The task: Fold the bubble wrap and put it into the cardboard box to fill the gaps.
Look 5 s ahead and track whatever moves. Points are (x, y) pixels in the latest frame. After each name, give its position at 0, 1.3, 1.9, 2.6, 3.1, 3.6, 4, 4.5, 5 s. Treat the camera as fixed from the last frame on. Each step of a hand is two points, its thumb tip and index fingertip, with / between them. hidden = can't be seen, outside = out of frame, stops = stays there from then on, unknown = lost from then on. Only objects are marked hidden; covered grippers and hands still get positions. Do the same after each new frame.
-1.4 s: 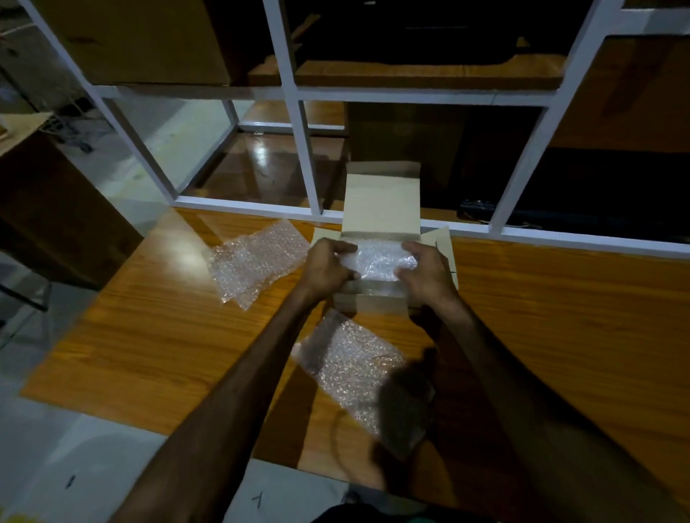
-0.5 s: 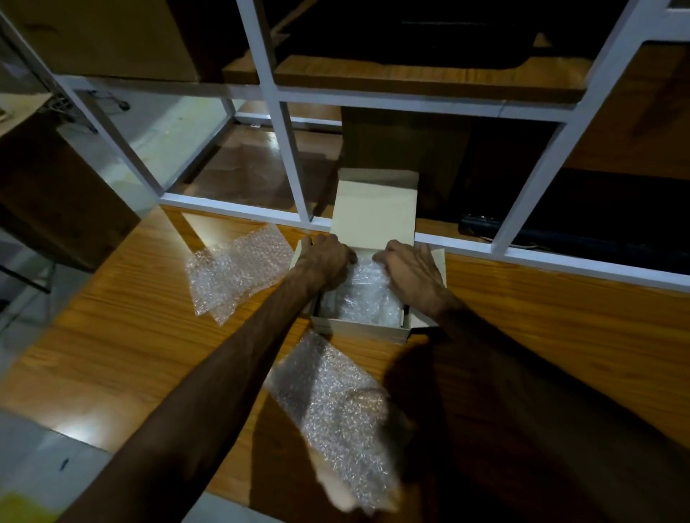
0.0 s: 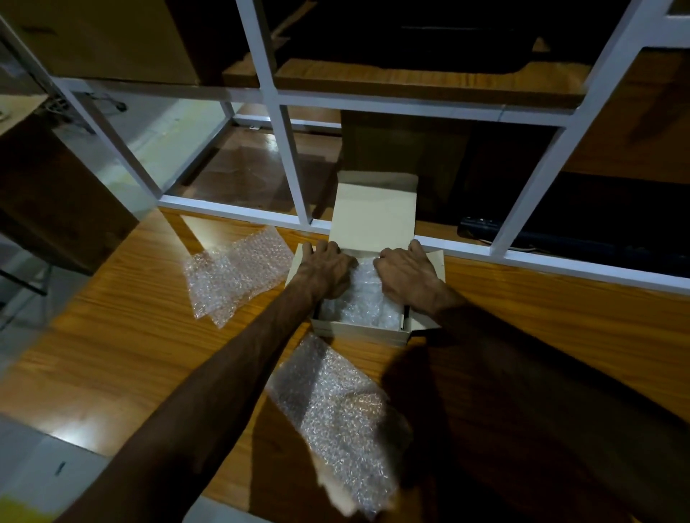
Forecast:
left hand: (345, 279)/(350, 260) (348, 277)/(344, 269) (344, 272)/(344, 262) (358, 305)/(353, 269) unknown
right hand: (386, 274)/(385, 270) (382, 271)/(376, 261) (385, 267)/(379, 261) (400, 285)/(381, 258) (393, 281)/(382, 265) (389, 286)/(381, 267) (394, 296)/(392, 266) (398, 282)/(395, 278) (407, 293)/(396, 268)

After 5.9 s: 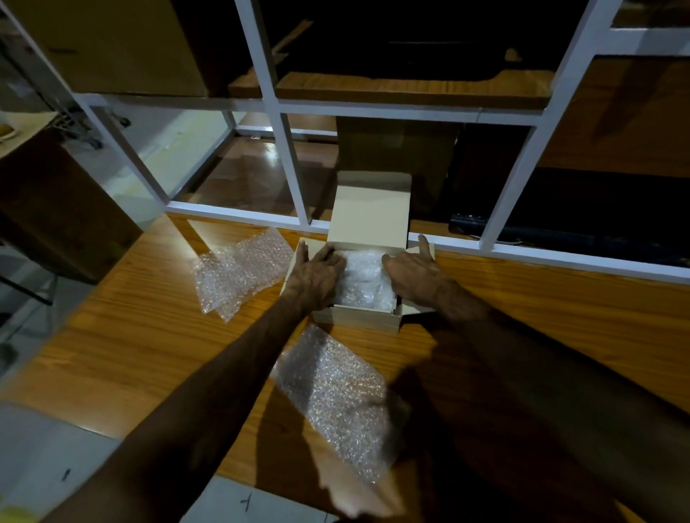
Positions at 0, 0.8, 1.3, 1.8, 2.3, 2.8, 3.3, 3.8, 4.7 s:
bubble wrap sheet: (243, 271) (243, 271) (243, 271) (235, 264) (234, 302) (194, 328) (207, 364) (225, 352) (324, 381)
left hand: (335, 292)/(342, 260) (275, 371)/(279, 357) (228, 327)/(225, 308) (233, 326)/(229, 314) (220, 338)/(208, 314) (171, 349)/(165, 326) (170, 341)/(149, 312) (135, 314)/(144, 319) (316, 391)/(292, 361)
right hand: (399, 273)/(393, 266) (329, 367)/(319, 360) (279, 332)/(271, 321) (277, 332)/(270, 324) (262, 327)/(252, 294) (215, 337)/(210, 303) (192, 337)/(194, 336) (253, 326)/(253, 309) (348, 353)/(358, 332)

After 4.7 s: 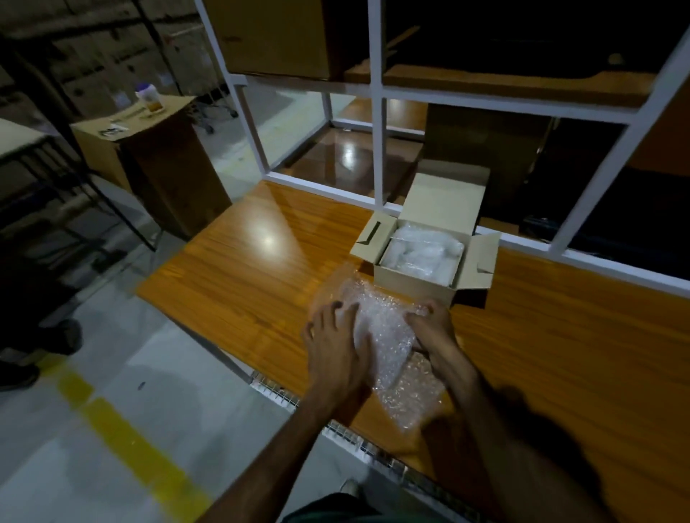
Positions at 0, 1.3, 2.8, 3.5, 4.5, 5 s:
bubble wrap sheet: (377, 329) (436, 353) (417, 330) (410, 336) (417, 328) (425, 316)
left hand: (371, 330)/(355, 304) (381, 333)/(354, 324) (375, 320)/(334, 305) (382, 351)/(362, 310) (375, 333)/(363, 326) (374, 322)/(367, 318)
right hand: (403, 313)/(414, 298) (410, 297)/(421, 271) (405, 308)/(416, 274) (410, 338)/(398, 300) (415, 328)/(420, 313) (432, 310)/(429, 297)

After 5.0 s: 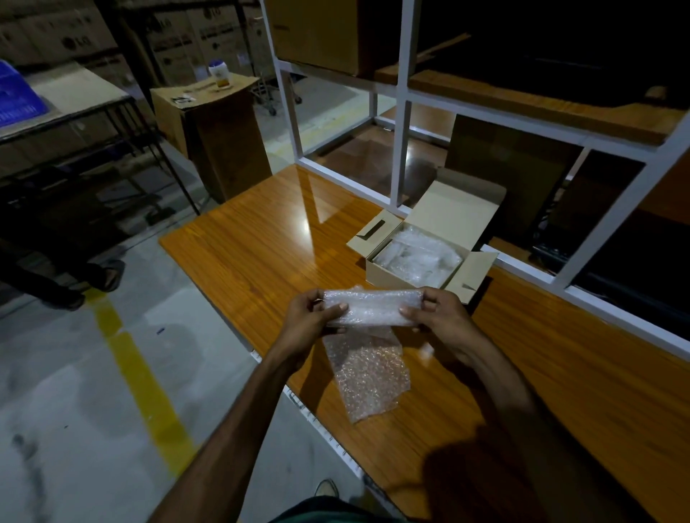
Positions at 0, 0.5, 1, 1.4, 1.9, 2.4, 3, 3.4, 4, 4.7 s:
bubble wrap sheet: (372, 307) (404, 267) (411, 260) (411, 267) (405, 273) (405, 275) (410, 274) stops
left hand: (342, 309)/(340, 305) (375, 256)/(369, 252) (384, 247)/(392, 238) (388, 263)/(392, 259) (383, 277)/(388, 267) (392, 282)/(376, 279) (388, 298)/(405, 277) (406, 282)/(405, 281) (391, 290)/(395, 281) (394, 289)/(390, 280)
right hand: (401, 311)/(402, 299) (434, 278)/(437, 265) (434, 273)/(434, 257) (427, 277)/(427, 267) (431, 286)/(423, 291) (422, 283)/(420, 290) (420, 292)/(411, 278) (424, 290)/(410, 280) (425, 296)/(425, 302) (421, 294)/(423, 293)

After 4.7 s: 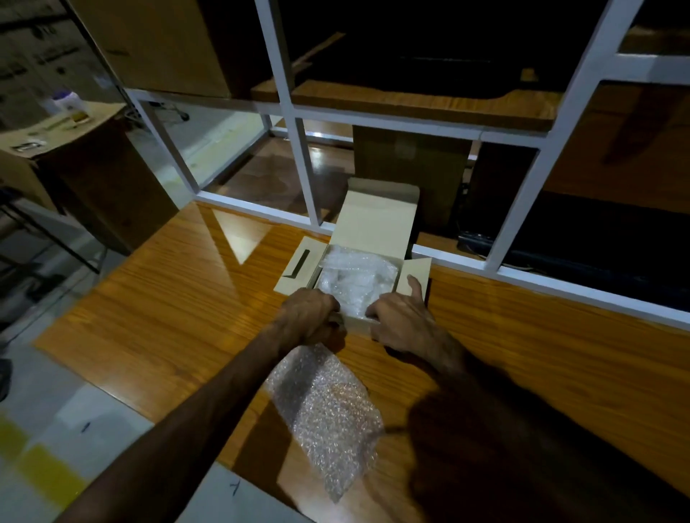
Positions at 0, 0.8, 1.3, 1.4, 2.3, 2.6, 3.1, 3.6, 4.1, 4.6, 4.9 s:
left hand: (339, 324)/(333, 314) (341, 297)/(352, 260) (361, 261)/(350, 269) (361, 261)/(349, 267) (340, 286)/(339, 263) (321, 318)/(329, 307) (315, 417)/(295, 394) (303, 436)/(294, 414) (337, 400)/(306, 406) (292, 404)/(283, 412) (284, 410)/(279, 412)
right hand: (369, 323)/(371, 319) (384, 273)/(375, 261) (391, 274)/(383, 273) (387, 277)/(380, 270) (384, 307)/(384, 285) (382, 321)/(375, 312) (358, 393)/(361, 387) (342, 389)/(350, 402) (343, 398)/(340, 370) (330, 384)/(342, 378) (329, 390)/(326, 386)

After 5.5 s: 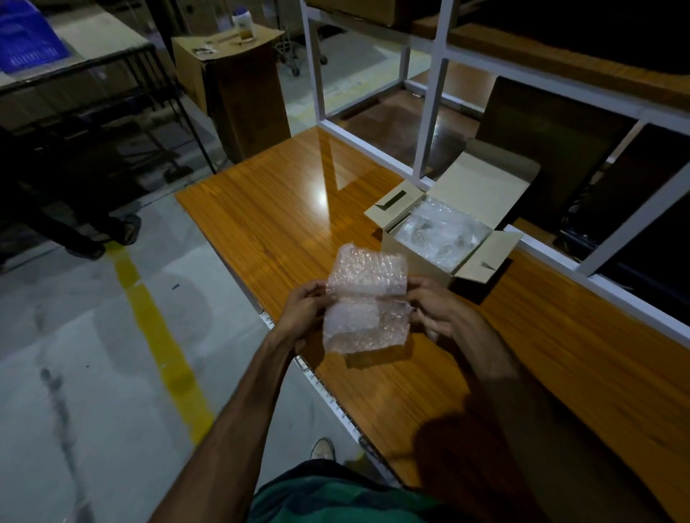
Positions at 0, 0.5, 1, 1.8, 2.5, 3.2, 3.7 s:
bubble wrap sheet: (367, 301) (370, 313) (385, 303) (437, 227) (444, 226) (442, 233) (441, 232)
left hand: (336, 302)/(339, 291) (339, 297)/(344, 287) (365, 312)/(368, 271) (413, 222)/(434, 188) (429, 257)/(440, 215) (418, 261)/(440, 217) (415, 246)/(440, 206)
right hand: (396, 302)/(384, 288) (398, 294)/(389, 291) (404, 309)/(410, 267) (441, 242)/(469, 219) (434, 257)/(446, 221) (440, 238)/(471, 213) (431, 249)/(469, 226)

